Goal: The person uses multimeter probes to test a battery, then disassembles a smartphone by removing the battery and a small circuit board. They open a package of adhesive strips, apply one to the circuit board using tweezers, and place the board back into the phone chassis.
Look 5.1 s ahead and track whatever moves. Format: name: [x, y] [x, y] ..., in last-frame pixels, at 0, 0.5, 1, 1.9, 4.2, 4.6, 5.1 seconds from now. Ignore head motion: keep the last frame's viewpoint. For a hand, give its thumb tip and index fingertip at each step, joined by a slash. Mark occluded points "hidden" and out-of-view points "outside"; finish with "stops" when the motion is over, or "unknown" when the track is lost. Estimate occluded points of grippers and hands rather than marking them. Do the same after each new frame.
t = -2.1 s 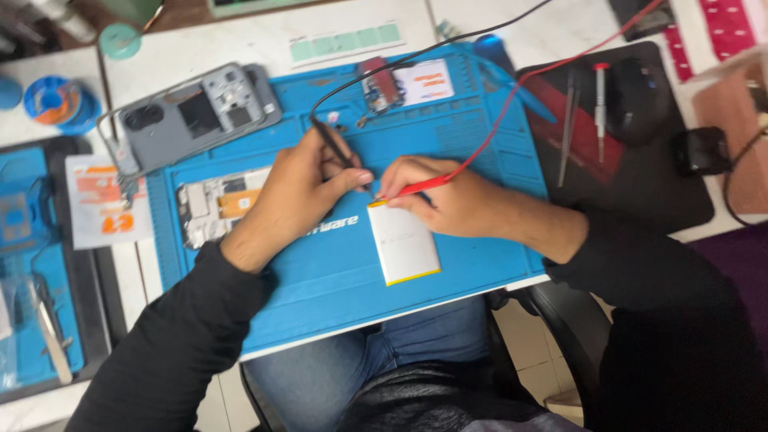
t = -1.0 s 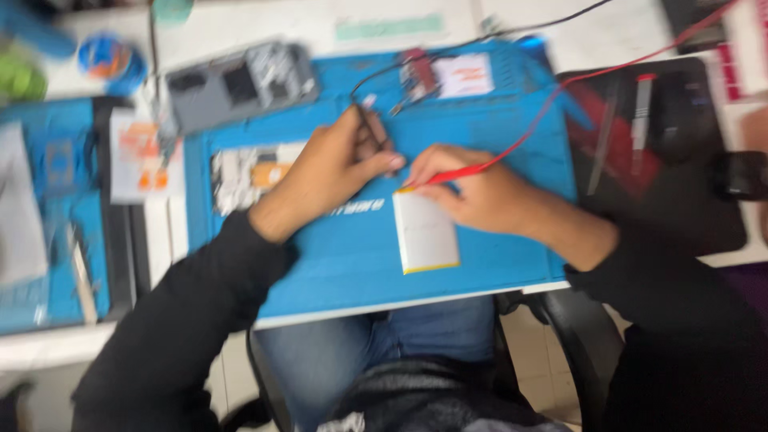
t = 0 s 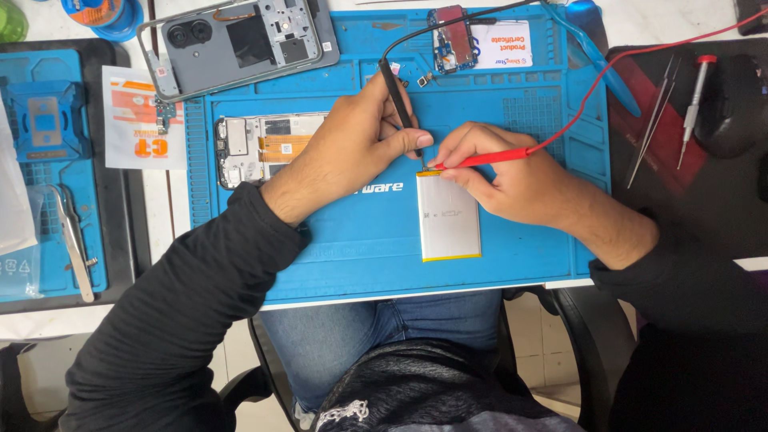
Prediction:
black multimeter probe: [398, 102] [396, 103] [392, 102] [382, 98] hidden hidden hidden
red multimeter probe: [488, 157] [486, 157] [475, 154] [465, 153] hidden hidden hidden
silver battery with yellow edges: [449, 216] [449, 216] [449, 216] [449, 216] [449, 216] [431, 205] [488, 166]
phone chassis with orange flex cable: [275, 148] [275, 148] [275, 148] [275, 148] [298, 139] [306, 136] [320, 136]
left hand: [427, 138]/[408, 99] [428, 137]/[406, 107] [420, 136]/[401, 109] [410, 132]/[390, 103] [271, 95]/[261, 58] [308, 169]/[304, 78] [305, 179]/[315, 91]
right hand: [448, 174]/[455, 165] [446, 173]/[452, 164] [443, 171]/[449, 159] [435, 170]/[439, 162] [762, 202]/outside [401, 232]/[435, 159] [482, 133]/[465, 116]

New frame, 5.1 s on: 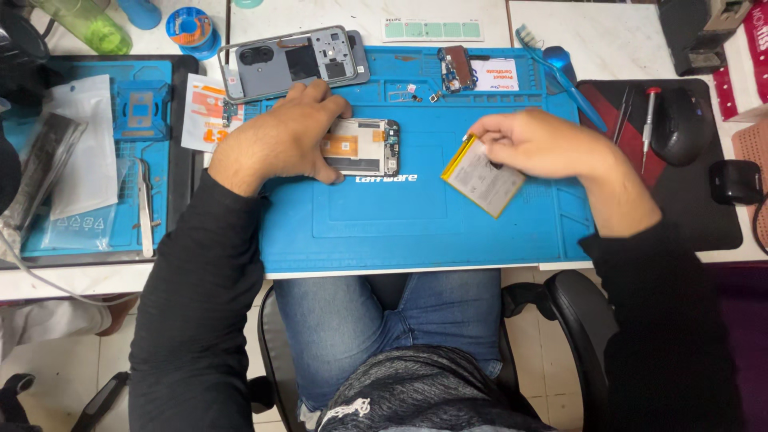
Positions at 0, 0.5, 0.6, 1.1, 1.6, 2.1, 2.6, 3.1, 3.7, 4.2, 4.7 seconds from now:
silver battery with yellow edges: [484, 176] [470, 141] [466, 146] [466, 146] [466, 146] [484, 139] [363, 38] [320, 60] stops
phone chassis with orange flex cable: [347, 146] [375, 138] [385, 142] [397, 93] [395, 125] [417, 167] [420, 180] [417, 163] [426, 113] [432, 112] [434, 112]
left hand: [331, 183]/[345, 113] [353, 169]/[380, 102] [361, 176]/[392, 108] [371, 125]/[346, 21] [385, 107]/[366, 57] [398, 153]/[391, 118] [397, 140]/[405, 122] [370, 110]/[392, 106] [385, 108]/[379, 69] [407, 157]/[393, 67] [406, 158]/[394, 69]
right hand: [478, 148]/[464, 137] [462, 116]/[451, 103] [454, 124]/[437, 106] [452, 130]/[435, 102] [437, 176]/[427, 142] [490, 172]/[492, 118] [359, 81]/[348, 12] [383, 77]/[377, 24] [456, 188]/[443, 145] [449, 193]/[437, 145] [448, 193]/[436, 142]

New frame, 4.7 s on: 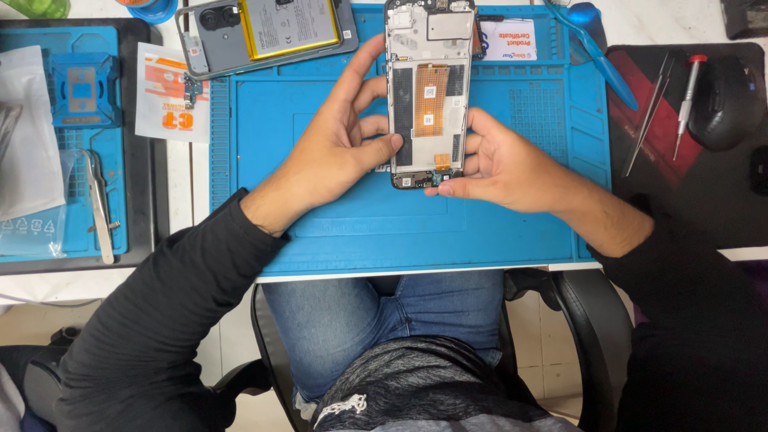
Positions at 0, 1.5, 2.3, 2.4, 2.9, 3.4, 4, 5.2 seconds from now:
phone chassis with orange flex cable: [430, 94] [411, 158] [393, 172] stops
long straight metal tweezers: [649, 114] [649, 114] [668, 105] [694, 107] [515, 135] [524, 131] [516, 135] [511, 129]
red-capped precision screwdriver: [688, 104] [688, 104] [670, 99] [668, 98] [665, 84] stops
left hand: [397, 147]/[383, 37] [384, 192]/[402, 89] [428, 211]/[455, 145] [428, 209]/[448, 147] [410, 209]/[435, 148] [409, 215]/[428, 152] [418, 206]/[439, 156] [413, 208]/[431, 157]
right hand: [445, 186]/[433, 126] [429, 124]/[414, 99] [692, 28]/[699, 23] [703, 2]/[696, 11] [484, 156]/[459, 149] [482, 162]/[459, 160] [486, 163]/[459, 160] [470, 164]/[452, 163]

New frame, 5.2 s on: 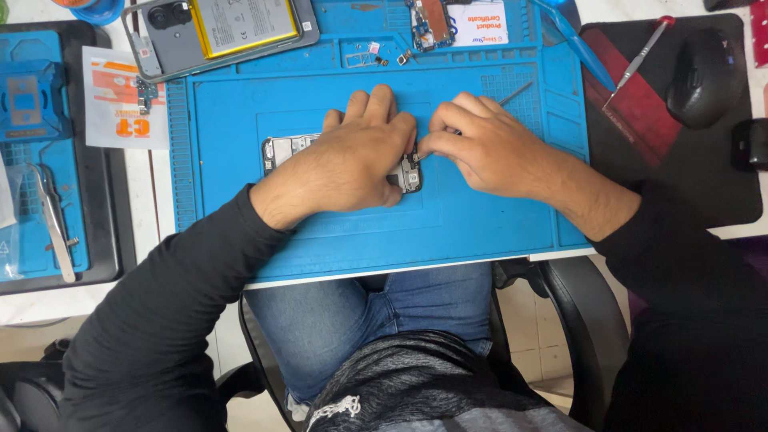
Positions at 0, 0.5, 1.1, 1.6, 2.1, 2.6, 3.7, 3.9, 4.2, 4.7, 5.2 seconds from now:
phone chassis with orange flex cable: [342, 166] [342, 166] [342, 166] [342, 166] [342, 166] [342, 166] [342, 166] [342, 166] [339, 178] [344, 174] [361, 102]
long straight metal tweezers: [480, 118] [534, 94] [571, 104] stops
small black circuit board module: hidden hidden hidden [421, 145] [445, 122] [434, 117] [322, 89] [291, 81] [289, 84] [287, 86] [278, 86]
left hand: [388, 203]/[403, 151] [404, 194]/[400, 151] [420, 181]/[407, 175] [417, 145]/[414, 133] [435, 154]/[444, 99] [416, 122]/[421, 77] [334, 100]/[322, 72] [290, 88]/[285, 69] [269, 66]/[274, 60] [278, 84]/[274, 64] outside
right hand: [444, 155]/[426, 155] [503, 91]/[495, 81] [497, 93]/[502, 54] [423, 164]/[419, 101] [457, 119]/[458, 96] [455, 121]/[458, 106] [399, 142]/[386, 81] [411, 215]/[384, 106] [396, 207]/[374, 116] [406, 196]/[386, 111] [422, 155]/[450, 38]

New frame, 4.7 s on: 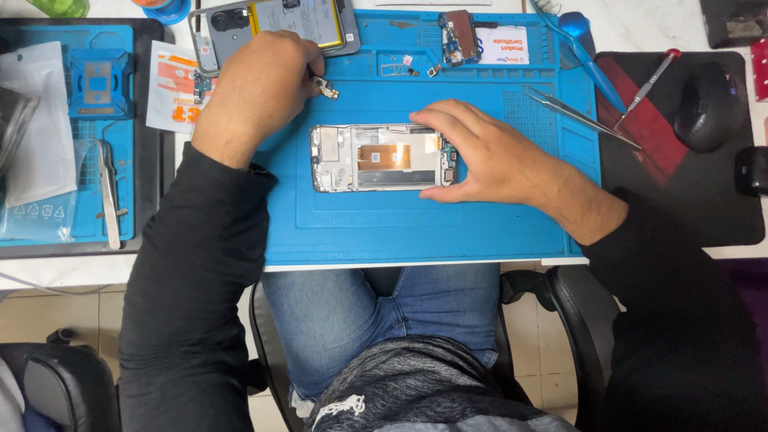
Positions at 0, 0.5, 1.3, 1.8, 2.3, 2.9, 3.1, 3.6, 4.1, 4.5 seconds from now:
phone chassis with orange flex cable: [384, 157] [409, 91] [422, 66] [428, 70] [376, 49] [407, 57] [413, 62] stops
long straight metal tweezers: [583, 119] [583, 119] [583, 119] [556, 103] [595, 80] [576, 90] [559, 85] [555, 94] [537, 94] [525, 89]
left hand: [315, 88]/[313, 70] outside [417, 128]/[400, 21] [434, 139]/[398, 21] [393, 81]/[350, 3] [426, 108]/[376, 11] [432, 110]/[380, 15] [434, 115]/[377, 18] stops
right hand: [426, 197]/[414, 116] [444, 158]/[480, 52] [474, 131]/[470, 59] [524, 121]/[539, 84] [600, 44]/[598, 23] [522, 112]/[496, 106] [498, 119]/[512, 101] [486, 131]/[504, 119] [483, 126]/[502, 118] [484, 120]/[496, 111]

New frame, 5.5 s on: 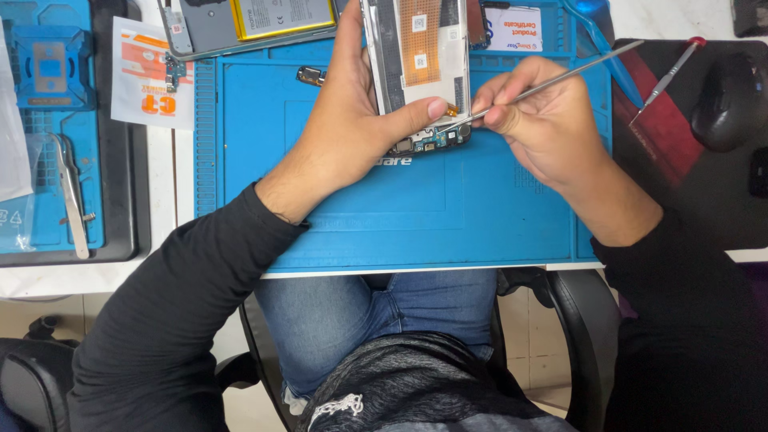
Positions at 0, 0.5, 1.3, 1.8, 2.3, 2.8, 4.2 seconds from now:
long straight metal tweezers: [540, 88] [555, 75] [617, 91] [616, 128] [588, 77] [565, 70] [585, 74]
left hand: [439, 109]/outside [437, 105]/outside [434, 143]/outside [418, 106]/outside [404, 109]/outside stops
right hand: [492, 115]/[507, 102] [510, 103]/[517, 97] [526, 111]/[551, 91] [509, 128]/[536, 109] [505, 102]/[530, 98] [505, 95]/[523, 92] [510, 107]/[525, 100]

